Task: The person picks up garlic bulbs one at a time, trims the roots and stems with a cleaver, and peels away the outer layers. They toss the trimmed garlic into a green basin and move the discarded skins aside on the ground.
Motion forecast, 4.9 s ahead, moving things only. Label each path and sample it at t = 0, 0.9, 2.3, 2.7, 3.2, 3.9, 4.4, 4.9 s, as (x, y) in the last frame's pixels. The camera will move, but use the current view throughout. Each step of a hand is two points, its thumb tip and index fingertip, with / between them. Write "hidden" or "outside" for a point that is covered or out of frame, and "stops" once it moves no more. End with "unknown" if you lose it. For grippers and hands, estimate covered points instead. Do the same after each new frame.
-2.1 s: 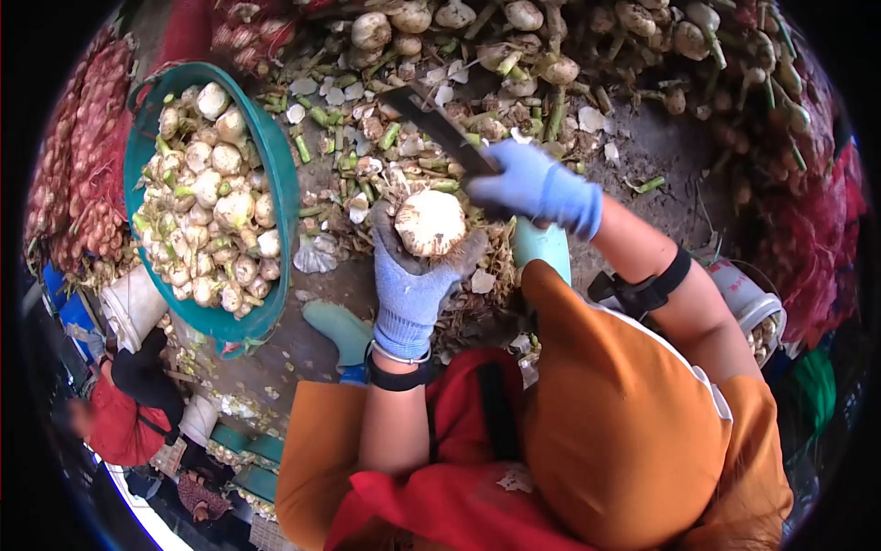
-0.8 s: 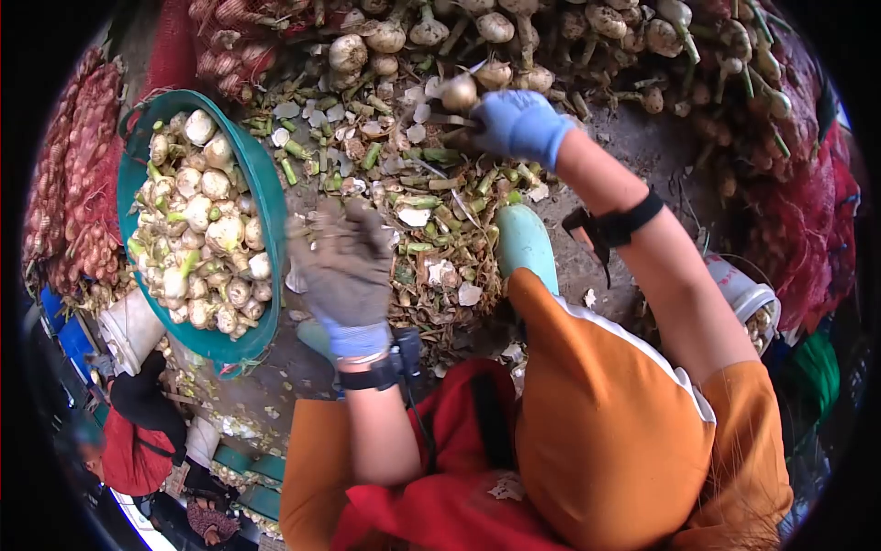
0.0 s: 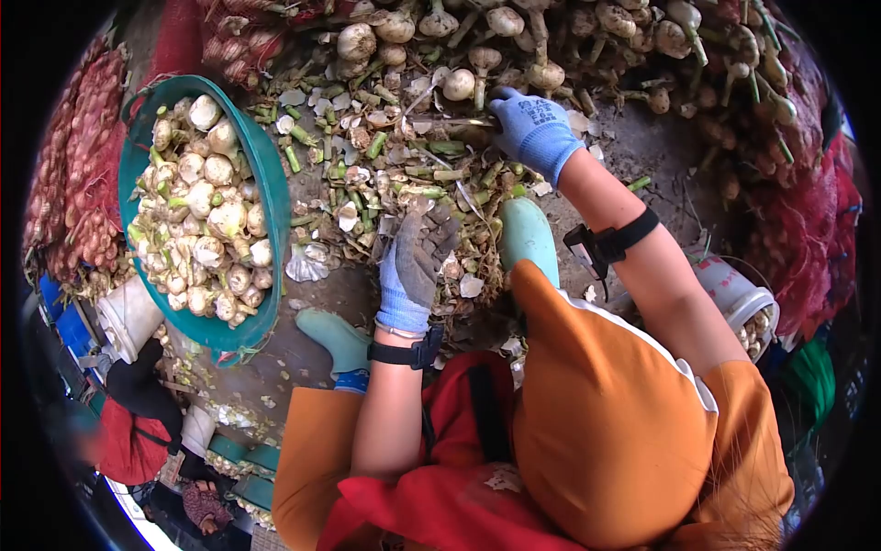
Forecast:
cleaver: (461, 124) (401, 279) (383, 172) (436, 120) (400, 212) (405, 141) (446, 103) (401, 267)
garlic bulb: (458, 85) (400, 234) (394, 211) (143, 288) hidden hidden hidden hidden
small garlic bulb: (485, 58) (485, 58) (485, 58) (440, 118) (389, 197) (405, 223) hidden hidden
garlic bulb: hidden (505, 86) (505, 86) (505, 86) (505, 86) (505, 86) (479, 100) (401, 215)
left hand: (408, 215)/(426, 201) (424, 248)/(393, 213) (405, 204)/(387, 187) (211, 261)/(227, 228) (408, 231)/(382, 197) (435, 235)/(398, 198) (332, 208)/(370, 185) (381, 224)/(425, 206)
right hand: (493, 134)/(496, 118) (449, 246)/(443, 217) (428, 177)/(424, 144) (449, 130)/(449, 112) (447, 212)/(453, 183) (431, 208)/(427, 198) (464, 153)/(467, 140) (456, 226)/(450, 202)

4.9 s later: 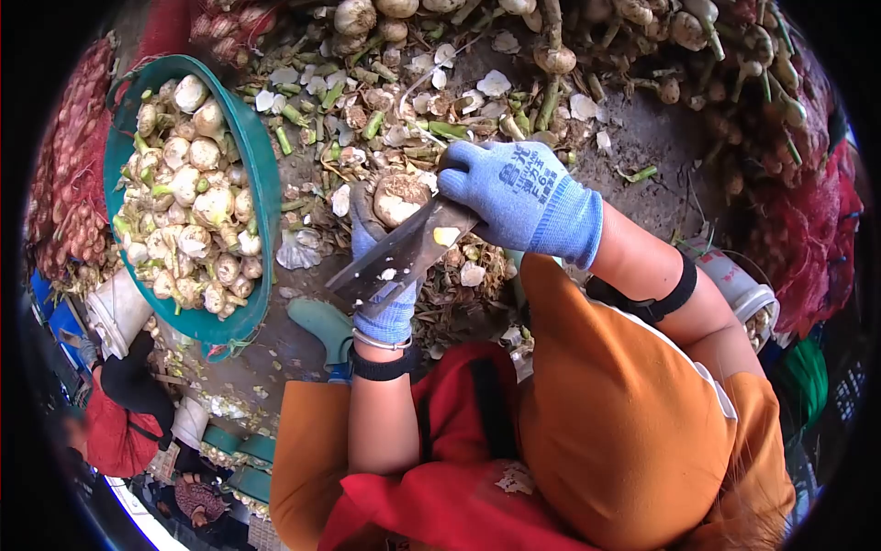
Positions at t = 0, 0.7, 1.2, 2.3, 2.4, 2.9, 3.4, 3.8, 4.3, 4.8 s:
cleaver: (402, 256) (388, 194) (468, 112) (394, 157) (474, 122) (425, 212) (408, 252) (441, 100) (430, 80) (405, 253)
garlic bulb: (399, 200) (422, 229) hidden hidden hidden hidden hidden hidden hidden hidden
garlic bulb: (556, 59) (556, 59) (494, 85) (423, 227) (355, 214) hidden hidden hidden hidden hidden
garlic bulb: hidden hidden hidden hidden hidden (418, 146) (407, 203) (434, 204) (157, 311) hidden
garlic bulb: hidden hidden hidden hidden hidden (478, 55) (478, 55) (478, 55) (463, 58) (402, 194)
left hand: (378, 209)/(425, 190) (410, 207)/(406, 183) (367, 183)/(396, 160) (417, 218)/(388, 183) (353, 219)/(330, 180) (420, 180)/(430, 161) (436, 243)/(416, 198) (455, 225)/(399, 172) (229, 252)/(252, 196) (374, 209)/(416, 191)
right hand: (462, 212)/(457, 186) (463, 192)/(457, 171) (486, 157)/(486, 140) (469, 164)/(465, 147) (509, 135)/(512, 127) (474, 214)/(474, 196) (471, 213)/(462, 186) (452, 176)/(454, 173) (462, 91)/(461, 73) (464, 205)/(461, 175)

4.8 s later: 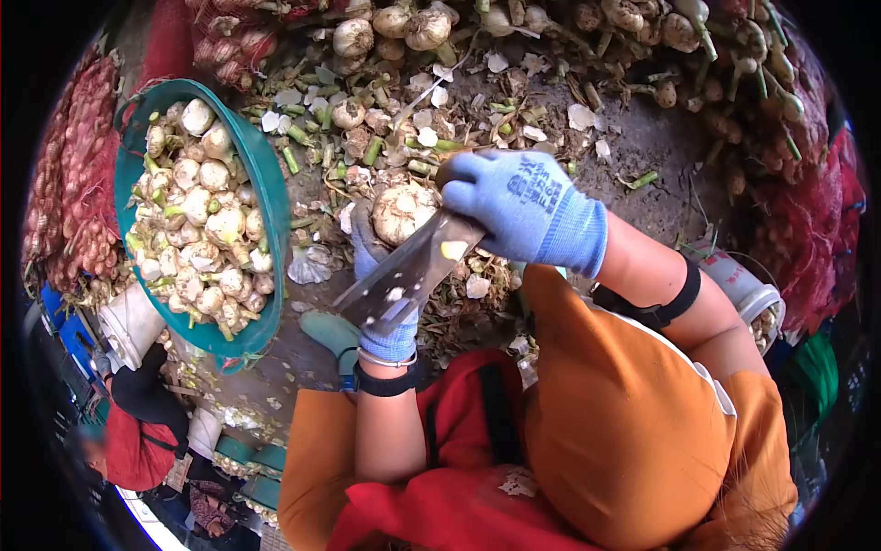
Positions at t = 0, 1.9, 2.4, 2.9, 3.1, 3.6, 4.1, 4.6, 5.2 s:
cleaver: (409, 270) (392, 251) (392, 175) (341, 130) (358, 115) (390, 225) (394, 175) (417, 153) (390, 239)
garlic bulb: (428, 28) (382, 220) (404, 245) (165, 262) (144, 238) (144, 238) (144, 238) (144, 238) hidden
garlic bulb: (348, 113) (348, 113) (348, 113) (348, 113) (363, 118) (376, 211) (396, 258) (340, 247) hidden
left hand: (379, 227)/(419, 208) (420, 260)/(376, 215) (390, 229)/(361, 194) (269, 227)/(306, 190) (357, 208)/(376, 192) (403, 229)/(373, 201) (432, 263)/(387, 227) (320, 235)/(315, 212) (388, 225)/(394, 208)
right hand: (463, 223)/(460, 194) (438, 209)/(432, 181) (413, 197)/(423, 187) (373, 124)/(373, 110) (398, 130)/(405, 118) (447, 207)/(447, 176) (448, 185)/(455, 164) (454, 172)/(461, 163) (429, 257)/(429, 239)

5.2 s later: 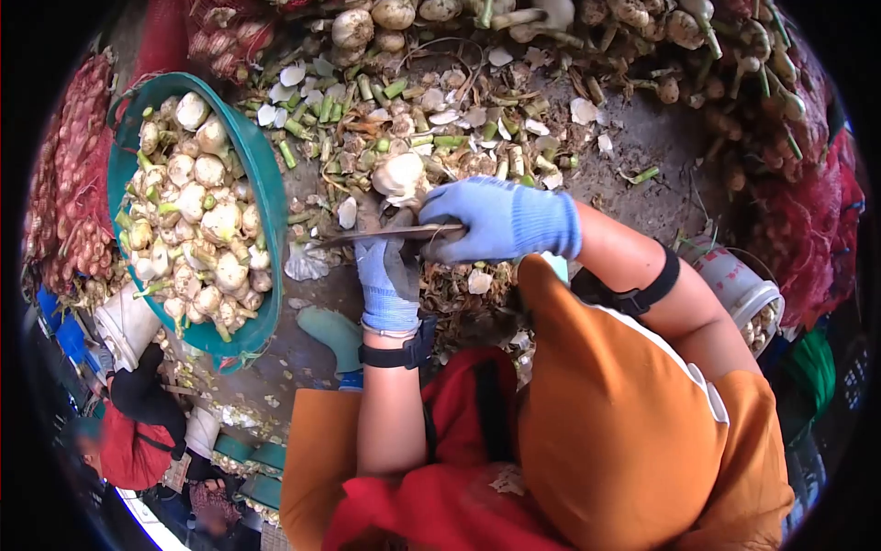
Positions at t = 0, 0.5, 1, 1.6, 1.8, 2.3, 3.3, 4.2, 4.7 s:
cleaver: (392, 234) (393, 185) (394, 280) (419, 96) (431, 155) (433, 189) (418, 187) (449, 143) (391, 236)
garlic bulb: (399, 176) (394, 196) (388, 221) (426, 217) (376, 244) hidden hidden hidden hidden
garlic bulb: (555, 12) (555, 12) (555, 12) (555, 12) (555, 12) (421, 124) (385, 259) hidden hidden
garlic bulb: hidden hidden hidden hidden hidden (514, 70) (514, 70) (486, 103) (406, 203)
left hand: (389, 220)/(394, 202) (405, 234)/(422, 208) (433, 242)/(400, 203) (462, 239)/(394, 174) (359, 230)/(349, 207) (385, 196)/(409, 174) (393, 267)/(373, 231) (326, 218)/(364, 183) (418, 233)/(390, 194)
right hand: (434, 252)/(432, 234) (437, 260)/(437, 239) (450, 226)/(445, 201) (433, 180)/(430, 171) (479, 172)/(483, 161) (455, 204)/(448, 186) (467, 182)/(468, 169) (481, 163)/(478, 143) (455, 211)/(455, 186)

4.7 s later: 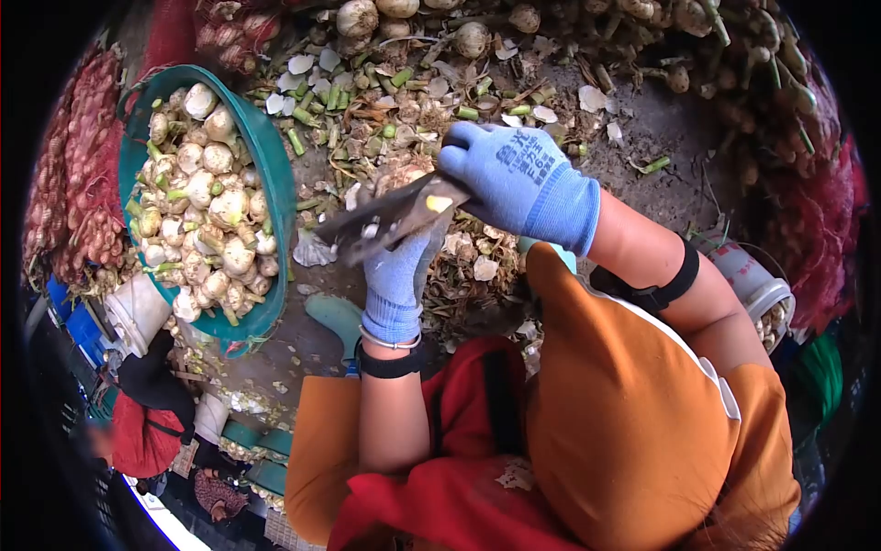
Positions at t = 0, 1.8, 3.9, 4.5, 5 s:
cleaver: (392, 219) (407, 280) (441, 144) (419, 93) (400, 54)
garlic bulb: (471, 40) (404, 210) hidden hidden hidden
garlic bulb: (524, 18) (524, 18) (426, 219) (117, 268) hidden
left hand: (421, 218)/(394, 178) (420, 232)/(425, 189) (453, 233)/(418, 190) (159, 285)/(172, 214) (358, 159)/(388, 139)
right hand: (457, 195)/(457, 169) (465, 226)/(449, 199) (478, 168)/(481, 150) (509, 44)/(506, 32) (443, 89)/(450, 76)

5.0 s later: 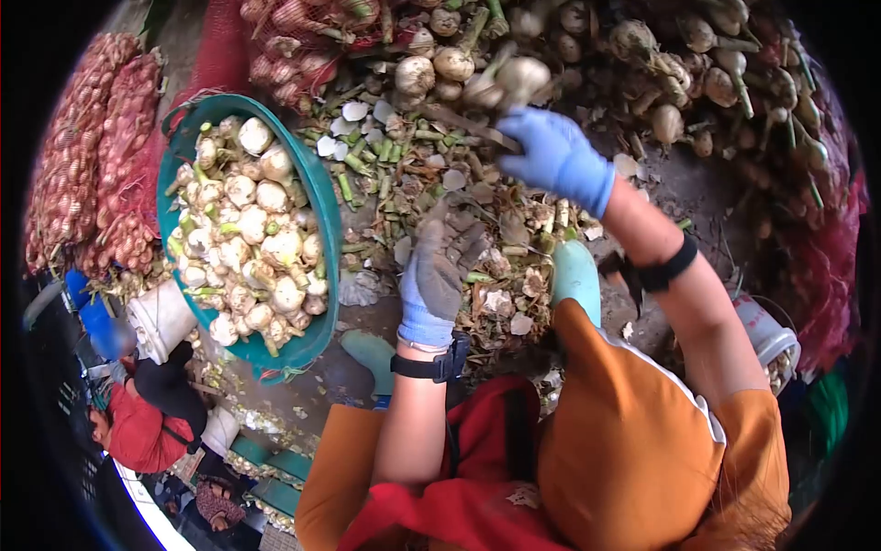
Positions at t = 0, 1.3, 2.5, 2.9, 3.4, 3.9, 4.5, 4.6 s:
cleaver: (461, 123) (476, 190) (571, 154) (552, 166) (468, 321) (514, 190) (569, 157) (531, 177)
garlic bulb: (523, 79) (472, 285) hidden hidden hidden hidden hidden hidden
garlic bulb: hidden (428, 174) hidden (406, 198) (463, 265) (507, 290) hidden hidden
garlic bulb: (666, 124) (666, 124) (666, 124) (666, 124) (666, 124) (666, 124) (561, 224) (535, 247)
left hand: (421, 223)/(445, 203) (482, 306)/(438, 248) (459, 140)/(440, 100) (416, 218)/(391, 179) (478, 298)/(445, 252) (524, 321)/(469, 262) (413, 292)/(406, 248) (518, 287)/(470, 238)
right hand: (500, 163)/(505, 148) (492, 260)/(493, 251) (560, 202)/(560, 204) (559, 219)/(556, 210) (525, 292)/(524, 267) (525, 258)/(527, 253) (594, 184)/(596, 168) (551, 235)/(548, 215)

